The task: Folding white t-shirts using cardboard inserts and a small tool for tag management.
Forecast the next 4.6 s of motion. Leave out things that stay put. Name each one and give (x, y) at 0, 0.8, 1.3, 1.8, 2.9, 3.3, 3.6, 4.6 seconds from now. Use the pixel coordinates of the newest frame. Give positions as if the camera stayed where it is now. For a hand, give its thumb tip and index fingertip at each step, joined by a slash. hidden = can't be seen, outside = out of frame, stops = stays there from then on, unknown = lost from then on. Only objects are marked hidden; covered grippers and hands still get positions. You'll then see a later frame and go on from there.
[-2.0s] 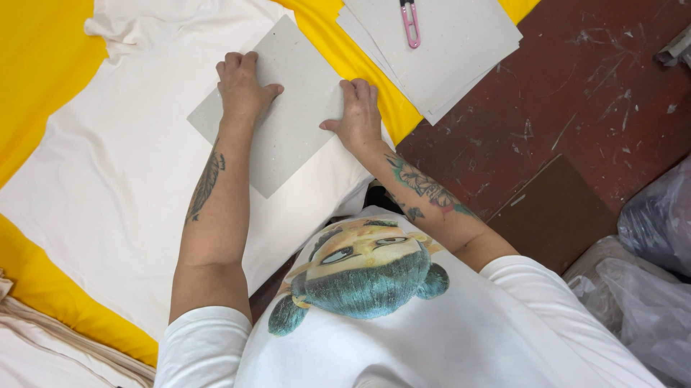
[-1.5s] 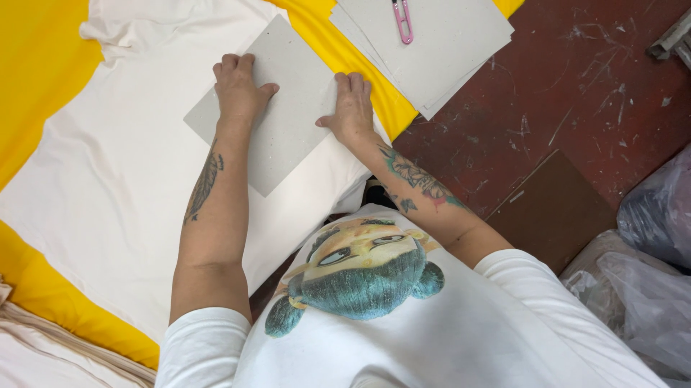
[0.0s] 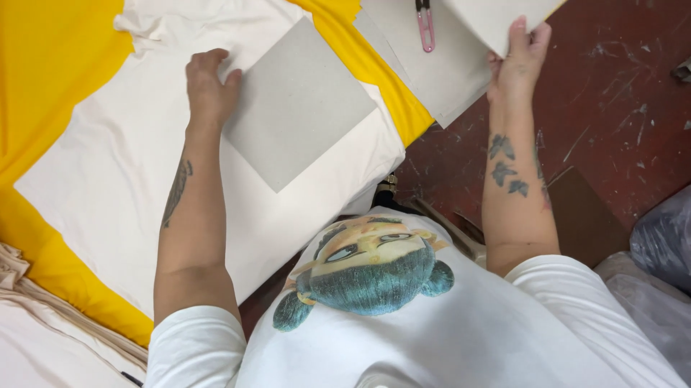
white t-shirt: (157, 167) (157, 167) (157, 167) (157, 167) (213, 150) (206, 163) (197, 181) (146, 202)
grey cardboard sheet: (499, 15) outside stops
grey cardboard sheet: (294, 105) (284, 102) (288, 98) (293, 105) (286, 99) (284, 101) (336, 73) (325, 76)
left hand: (238, 72)/(225, 52) (249, 64)/(245, 55) (248, 57)/(246, 44) (265, 65)/(267, 57) (184, 7)/outside unknown
right hand: (512, 21)/(514, 25) (352, 131)/(389, 86) (370, 123)/(387, 92) (303, 146)/(298, 119) (284, 114)/(277, 77) (284, 116)/(278, 78) (306, 73)/(303, 60) (306, 87)/(285, 78)

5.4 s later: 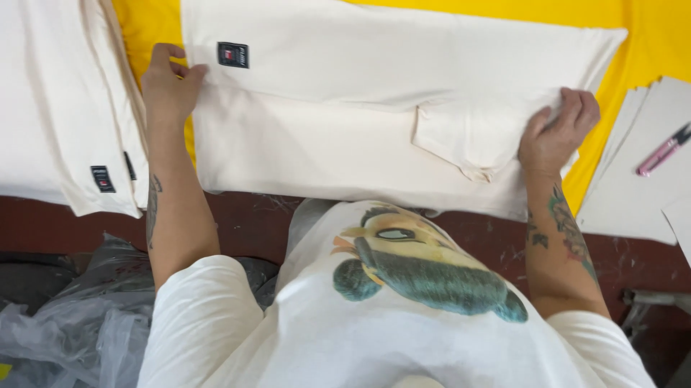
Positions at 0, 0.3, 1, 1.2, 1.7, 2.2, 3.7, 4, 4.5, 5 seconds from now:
white t-shirt: (378, 108) (376, 114) (425, 139) (437, 138) (416, 132) (430, 133) (386, 107) (355, 89) (326, 86) (377, 100)
left hand: (196, 66)/(182, 58) (175, 84)/(168, 65) (471, 184)/(484, 183) (451, 199)/(476, 203) (436, 222)/(426, 207) (439, 211)/(437, 200) (193, 136)/(198, 121) (171, 63)/(160, 61) (177, 116)/(165, 100) (326, 105)/(345, 90)
right hand: (552, 110)/(565, 90) (553, 108)/(568, 96) (553, 113)/(572, 100) (555, 113)/(579, 98) (559, 118)/(553, 101) (570, 116)/(572, 112) (556, 105)/(564, 113) (557, 101)/(564, 107) (552, 98)/(558, 107) (559, 108)/(563, 106)

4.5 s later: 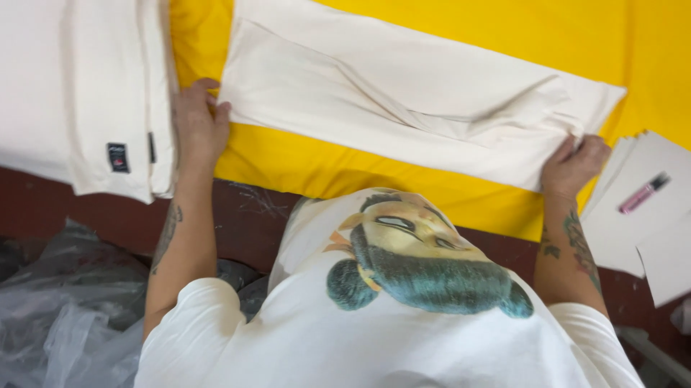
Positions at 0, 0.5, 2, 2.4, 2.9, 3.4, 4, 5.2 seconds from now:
white t-shirt: (405, 95) (422, 105) (445, 114) (423, 109) (415, 104) (416, 105) (407, 96) (449, 111)
left hand: (225, 102)/(218, 84) (376, 113)/(398, 101) (456, 98)/(457, 96) (339, 87)/(342, 70) (250, 33)/(247, 22) (294, 84)/(284, 51) (539, 126)/(548, 113) (423, 48)/(426, 34)
right hand: (577, 137)/(580, 144) (583, 146)/(585, 144) (594, 141)/(587, 142) (595, 139)/(590, 140) (595, 135)/(591, 138) (590, 131)/(589, 133) (578, 115)/(583, 126) (527, 156)/(546, 141)

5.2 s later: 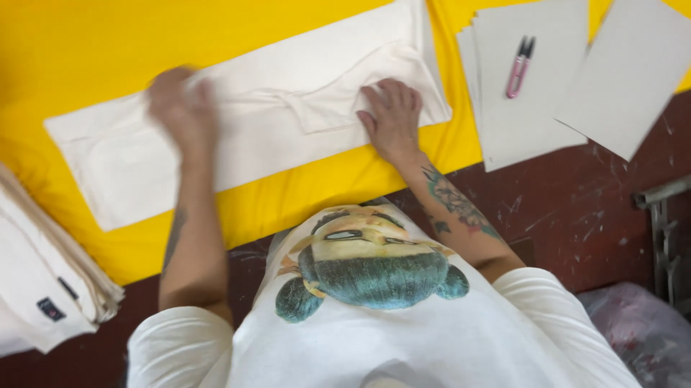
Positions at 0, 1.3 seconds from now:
white t-shirt: (259, 119) (403, 78)
right hand: (358, 110)/(365, 88) (354, 156)/(341, 146)

